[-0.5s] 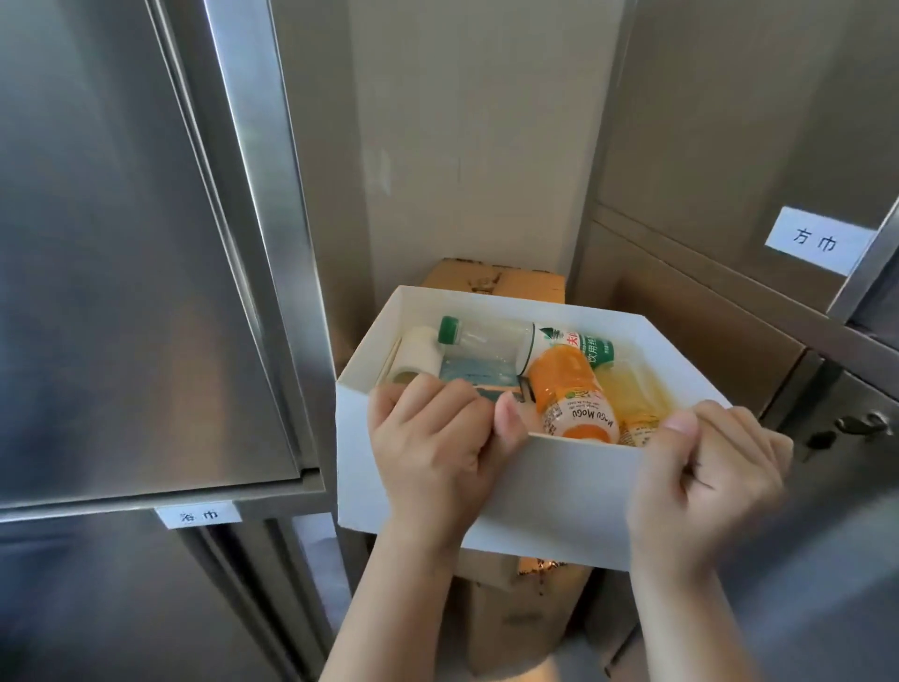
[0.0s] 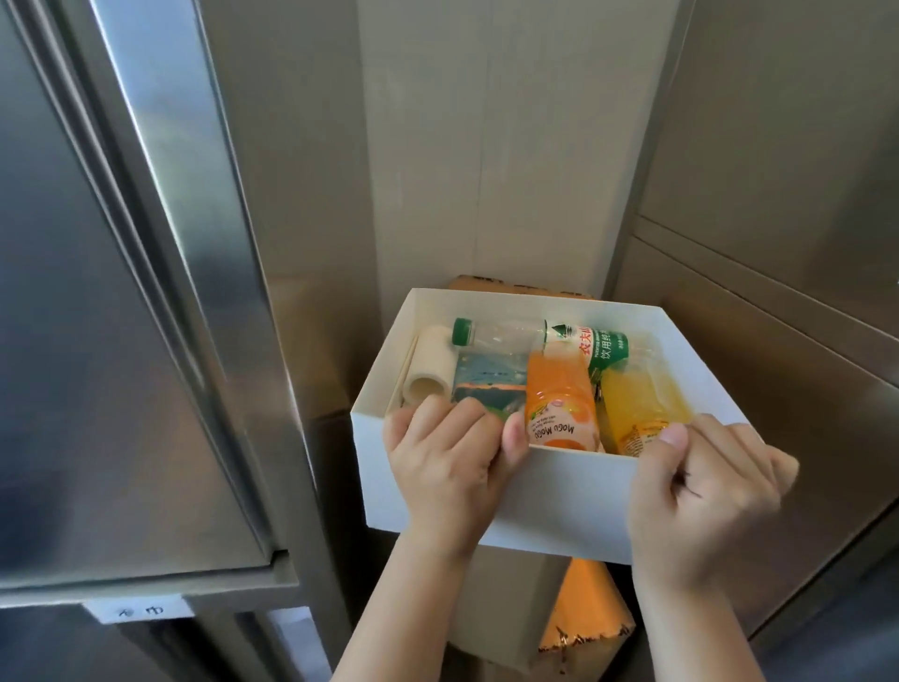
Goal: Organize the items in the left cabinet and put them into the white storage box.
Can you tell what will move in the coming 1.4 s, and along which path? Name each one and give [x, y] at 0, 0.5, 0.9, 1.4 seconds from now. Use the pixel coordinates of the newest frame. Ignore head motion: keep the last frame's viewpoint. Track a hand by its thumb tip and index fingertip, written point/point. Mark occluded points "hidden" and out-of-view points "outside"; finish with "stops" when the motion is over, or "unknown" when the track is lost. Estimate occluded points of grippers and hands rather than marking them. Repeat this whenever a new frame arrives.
white storage box with bottles: [541, 419] [537, 342] [537, 300] [534, 273]
left hand: [502, 393]/[486, 440] [539, 372]/[487, 309] [541, 326]/[499, 277] [539, 292]/[503, 251]
right hand: [697, 422]/[657, 469] [582, 367]/[618, 317] [562, 320]/[597, 280] [552, 293]/[585, 260]

